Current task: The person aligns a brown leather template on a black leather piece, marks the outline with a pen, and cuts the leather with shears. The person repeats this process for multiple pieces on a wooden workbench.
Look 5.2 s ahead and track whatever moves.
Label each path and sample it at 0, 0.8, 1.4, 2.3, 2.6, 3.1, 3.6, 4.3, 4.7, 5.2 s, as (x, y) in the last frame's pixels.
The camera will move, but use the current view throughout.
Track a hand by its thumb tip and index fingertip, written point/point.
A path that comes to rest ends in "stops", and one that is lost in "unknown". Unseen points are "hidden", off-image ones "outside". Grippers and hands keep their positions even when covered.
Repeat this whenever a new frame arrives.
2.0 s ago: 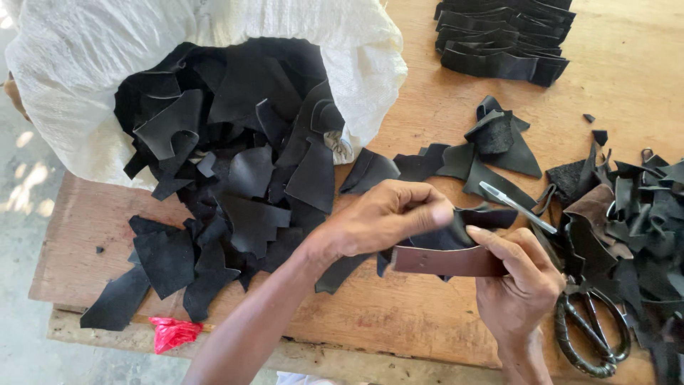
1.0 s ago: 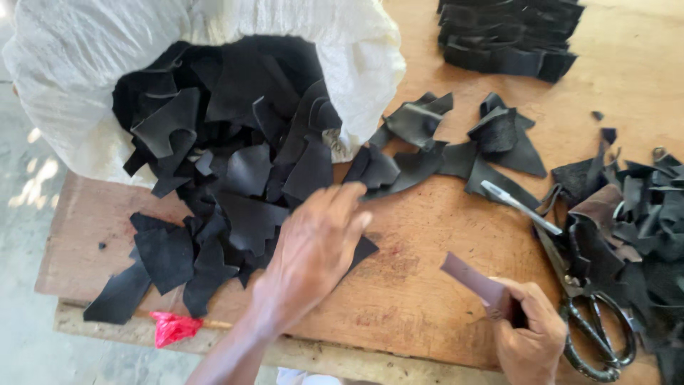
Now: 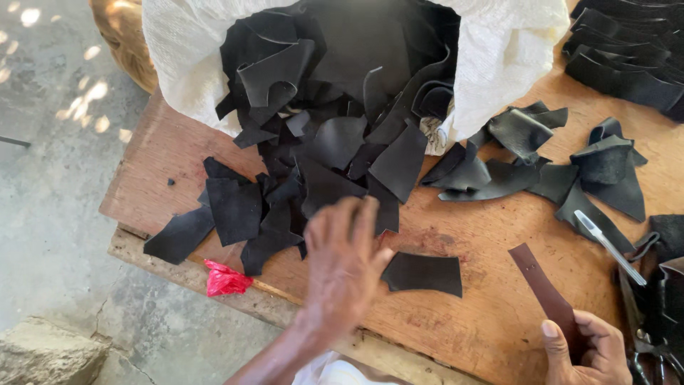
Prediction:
brown leather template: (543, 289) (546, 293) (574, 299) (551, 282) (489, 231) (547, 240) (543, 242) (535, 246) (528, 246) (577, 282)
oblong black leather scrap: (423, 273) (423, 273) (423, 273) (417, 256) (428, 293) (412, 255) stops
curved pointed black leather scrap: (349, 209) (358, 173) (442, 223) stops
notched black leather piece: (385, 209) (385, 209) (385, 209) (385, 209) (385, 209) (391, 169) (386, 180) (386, 180) (386, 180) (391, 188)
large flared black leather scrap: (353, 59) (353, 59) (353, 59) (353, 59) (353, 59) (353, 59) (353, 59) (379, 77) (338, 104) (292, 134)
left hand: (386, 252)/(370, 202) (364, 178)/(354, 170) (396, 276)/(414, 224) (389, 277)/(400, 228) (407, 309)/(422, 278) (374, 193)/(391, 149) (364, 152)/(342, 110) (370, 109)/(380, 52) (345, 184)/(331, 99) (389, 203)/(393, 181)
right hand: (548, 320)/(569, 325) (548, 321)/(568, 320) (565, 332)/(579, 324) (539, 321)/(534, 311) (493, 269)/(486, 258) (537, 281)/(528, 271) (535, 283)/(530, 273) (528, 288)/(524, 276) (522, 289)/(519, 275) (568, 324)/(563, 306)

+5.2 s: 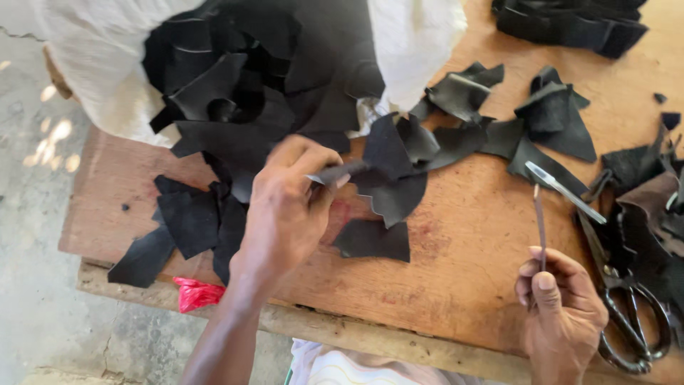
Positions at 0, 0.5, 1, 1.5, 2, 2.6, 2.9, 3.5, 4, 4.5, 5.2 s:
brown leather template: (541, 233) (602, 257) (499, 238) (496, 228) stops
black-handled shears: (616, 283) (616, 283) (616, 283) (597, 290) (522, 365) (491, 354) (485, 354) (482, 359) (505, 367) (504, 371) (630, 303)
notched black leather piece: (337, 173) (456, 249) (455, 249) (457, 275) (470, 269) (474, 269) (473, 270) (482, 276) (510, 300) (517, 304) (429, 261)
left hand: (344, 188)/(343, 166) (424, 243)/(422, 201) (419, 261)/(422, 238) (435, 295)/(455, 258) (486, 281)/(487, 273) (500, 277)/(494, 275) (500, 277)/(495, 273) (513, 289)/(505, 283) (543, 320)/(531, 315) (560, 326)/(545, 321) (418, 275)/(429, 242)
right hand: (542, 275)/(538, 259) (597, 310)/(614, 291) (493, 281)/(511, 247) (601, 351)/(625, 335) outside outside/(469, 379) outside outside outside (464, 382)/outside (592, 340)/(642, 318)

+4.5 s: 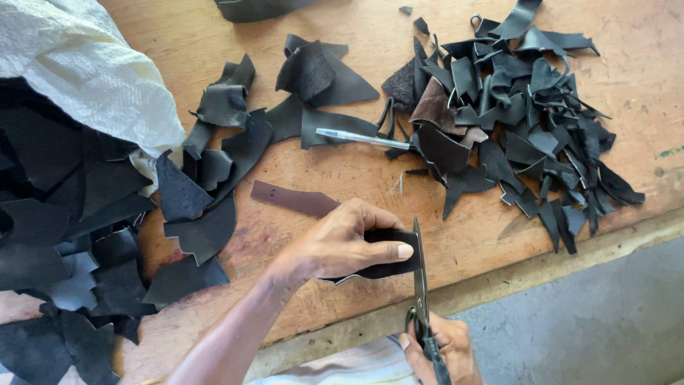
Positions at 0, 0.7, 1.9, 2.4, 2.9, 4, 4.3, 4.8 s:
brown leather template: (312, 203) (312, 203) (299, 263) (297, 266) (301, 266) stops
black-handled shears: (421, 310) (474, 197) stops
notched black leather piece: (383, 252) (272, 259) (226, 256) (210, 262) (214, 261) (207, 264) stops
left hand: (413, 256)/(413, 254) (295, 272)/(284, 241) (275, 297)/(231, 257) (268, 294)/(226, 257) (270, 294)/(230, 257) (343, 319)/(331, 282) (344, 319)/(330, 284) (346, 313)/(334, 281)
right hand: (402, 336)/(418, 344) (471, 244)/(498, 202) (367, 268)/(351, 240) stops

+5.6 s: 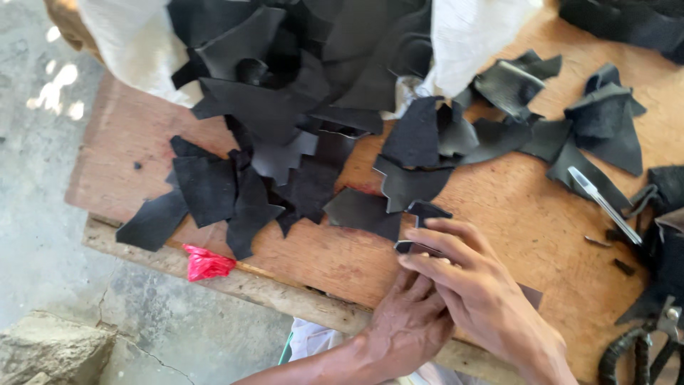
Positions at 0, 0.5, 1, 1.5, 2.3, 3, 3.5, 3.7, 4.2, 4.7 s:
brown leather template: (526, 295) (510, 283) (518, 287) (514, 288) (473, 274) (473, 275) (484, 279) (427, 255) stops
squarish black leather piece: (311, 188) (311, 188) (346, 175) (367, 184) (460, 207) (527, 250) (512, 273) (516, 285) (508, 279) (525, 257)
left hand: (450, 322)/(461, 298) (458, 309)/(466, 284) (463, 319)/(475, 301) (458, 318)/(466, 295) (455, 308)/(471, 275) (448, 298)/(458, 271) (490, 301)/(494, 265) (478, 275)/(484, 251) (496, 279)/(497, 240) (512, 248)/(500, 239)
right hand: (433, 282)/(407, 261) (308, 235)/(319, 176) (356, 174)/(347, 150) (382, 181)/(369, 169) (462, 219)/(463, 194) (521, 267)/(538, 255) (492, 297)/(509, 288) (498, 303)/(514, 279) (491, 295)/(501, 260) (517, 277)/(536, 250)

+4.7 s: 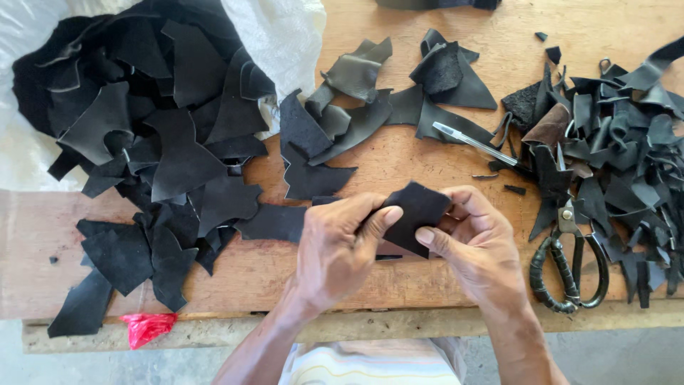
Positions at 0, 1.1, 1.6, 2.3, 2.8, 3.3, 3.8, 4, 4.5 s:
brown leather template: (334, 245) (334, 245) (341, 245) (400, 246) (401, 247) (404, 250) (404, 251) (407, 251) (398, 250)
squarish black leather piece: (414, 215) (423, 218) (450, 224) (476, 250) (495, 270) (490, 264) (492, 257) (493, 257) (453, 266)
left hand: (395, 212)/(389, 208) (403, 223)/(405, 221) (405, 242)/(405, 240) (372, 252)/(372, 242) (389, 267)/(388, 231) (400, 270)/(396, 237) (399, 279)/(405, 240) (405, 270)/(406, 239) (382, 275)/(389, 245)
right hand: (425, 234)/(434, 205) (435, 231)/(455, 199) (437, 249)/(462, 212) (472, 269)/(512, 215) (503, 280)/(520, 226) (496, 271)/(513, 215) (500, 262)/(520, 211) (501, 265)/(521, 212) (450, 311)/(466, 221)

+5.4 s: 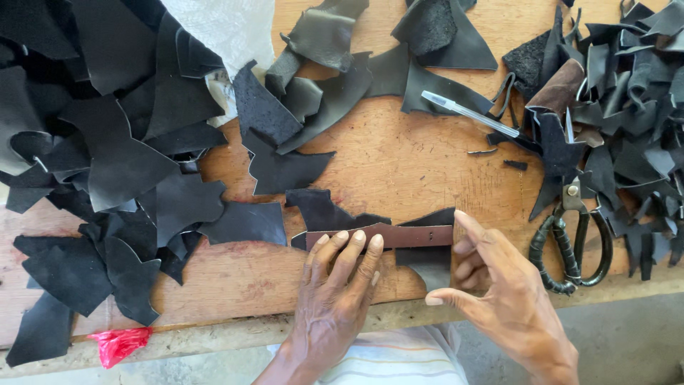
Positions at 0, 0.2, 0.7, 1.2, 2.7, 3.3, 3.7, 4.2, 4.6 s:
squarish black leather piece: (427, 251) (426, 253) (423, 259) (420, 257) (427, 219) (427, 219) (432, 220) (425, 249) (424, 245)
right hand: (426, 300)/(454, 209) (423, 284)/(451, 211) (408, 274)/(414, 221) (403, 267)/(417, 215) (421, 300)/(436, 192) (445, 296)/(461, 197) (455, 258)/(465, 224) (461, 251)/(458, 216) (470, 234)/(460, 217)

